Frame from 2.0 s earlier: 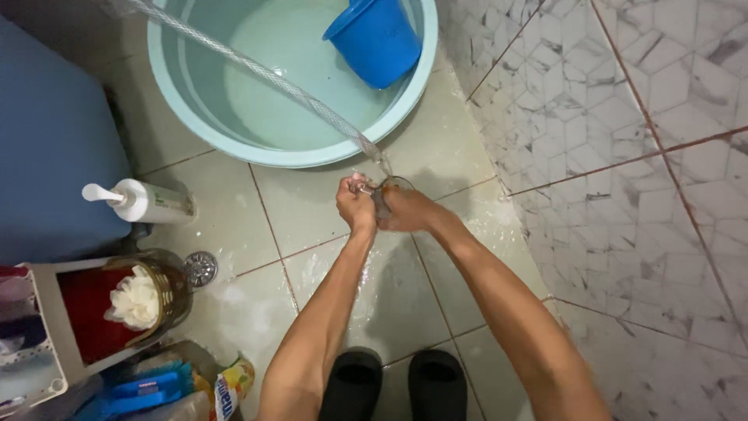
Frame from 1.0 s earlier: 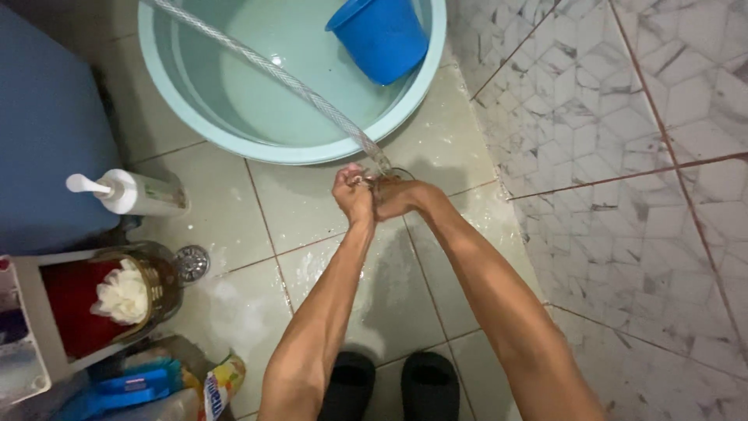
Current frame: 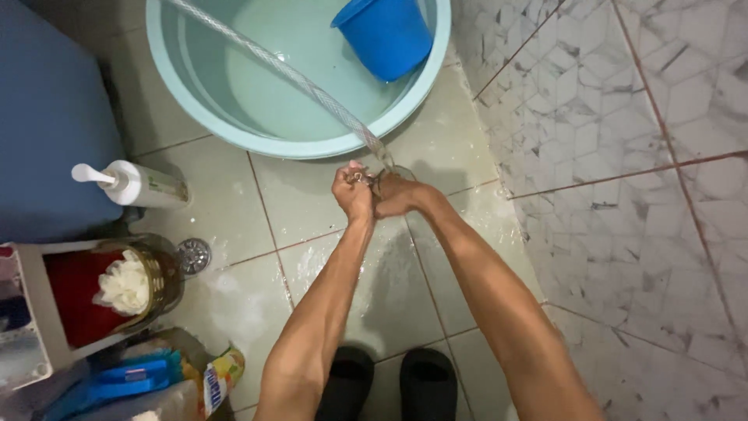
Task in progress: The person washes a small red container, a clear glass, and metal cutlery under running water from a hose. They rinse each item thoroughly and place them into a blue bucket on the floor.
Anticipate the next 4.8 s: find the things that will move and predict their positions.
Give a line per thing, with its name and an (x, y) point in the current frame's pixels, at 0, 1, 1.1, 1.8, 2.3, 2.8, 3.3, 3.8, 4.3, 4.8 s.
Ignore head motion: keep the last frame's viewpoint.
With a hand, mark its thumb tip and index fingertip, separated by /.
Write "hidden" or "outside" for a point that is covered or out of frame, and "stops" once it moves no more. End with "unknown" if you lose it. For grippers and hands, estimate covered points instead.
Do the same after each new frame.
clear glass mug with orange print: (390, 188) (406, 187) (410, 184) (383, 198) (382, 192) (381, 187) (384, 189) (390, 190) (378, 186) (382, 192)
left hand: (355, 158)/(362, 167) (419, 202)/(404, 175) (398, 161)/(380, 170) (367, 184)/(379, 199) (366, 178)/(381, 189) (358, 170)/(374, 176) (363, 181)/(381, 186) (370, 180)/(388, 186) (355, 173)/(369, 174) (349, 169)/(383, 181)
right hand: (363, 223)/(380, 194) (417, 179)/(408, 185) (423, 171)/(415, 182) (368, 238)/(375, 219) (373, 219)/(380, 218) (367, 205)/(372, 205) (363, 200)/(377, 199) (370, 219)/(380, 210) (362, 177)/(374, 186) (355, 196)/(373, 194)

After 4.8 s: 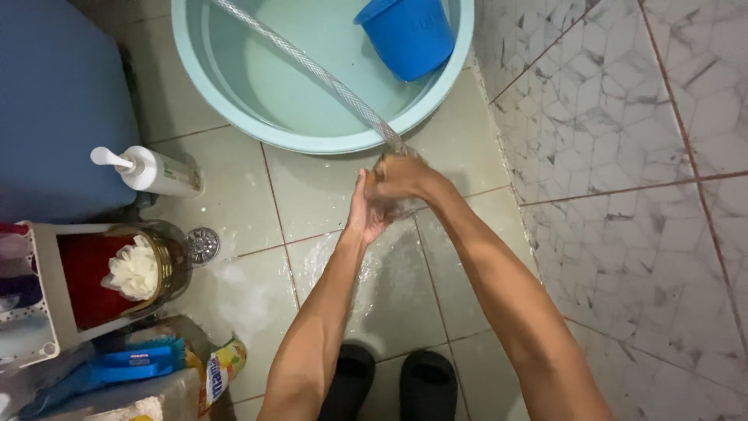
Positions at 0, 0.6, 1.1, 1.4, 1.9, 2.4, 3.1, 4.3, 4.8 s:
clear glass mug with orange print: (395, 189) (392, 193) (397, 179) (403, 177) (399, 179) (405, 194) (404, 195) (410, 171) (397, 180)
left hand: (363, 164)/(396, 179) (373, 186)/(391, 201) (386, 172)/(374, 173) (414, 185)/(385, 165) (379, 157)/(384, 189) (414, 167)/(409, 180) (389, 168)/(389, 187) (367, 176)/(367, 169) (363, 184)/(361, 176)
right hand: (369, 192)/(386, 191) (372, 194)/(385, 196) (423, 156)/(425, 166) (425, 165)/(397, 170) (416, 147)/(409, 161) (405, 164)/(417, 169) (421, 149)/(411, 157) (384, 180)/(431, 161) (381, 168)/(420, 159)

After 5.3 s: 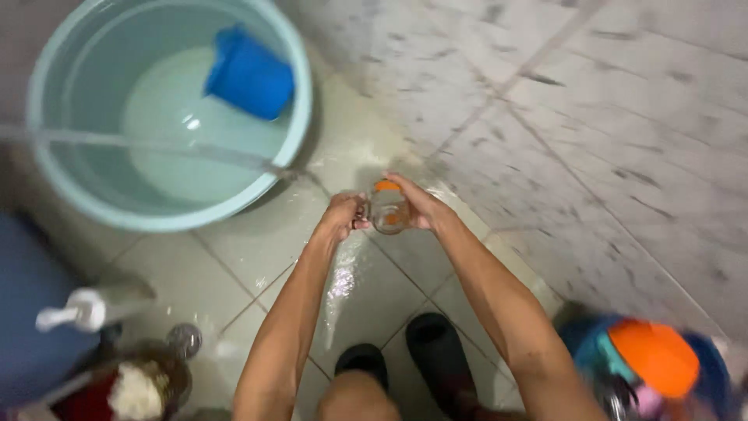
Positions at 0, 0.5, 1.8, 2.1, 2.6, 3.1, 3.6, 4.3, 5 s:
clear glass mug with orange print: (388, 207) (505, 265) outside outside outside hidden hidden hidden hidden
left hand: (364, 194)/(368, 202) (474, 241)/(467, 251) (598, 356)/(594, 351) (577, 342)/(574, 339) (468, 222)/(468, 217) (333, 175)/(339, 177) (275, 219)/(287, 217) (260, 282)/(249, 275) (219, 250)/(266, 269)
right hand: (379, 167)/(396, 186) (513, 233)/(513, 237) outside outside (564, 296)/(593, 286) (401, 226)/(399, 204) (293, 181)/(286, 186) (400, 194)/(408, 196) (336, 174)/(348, 213)

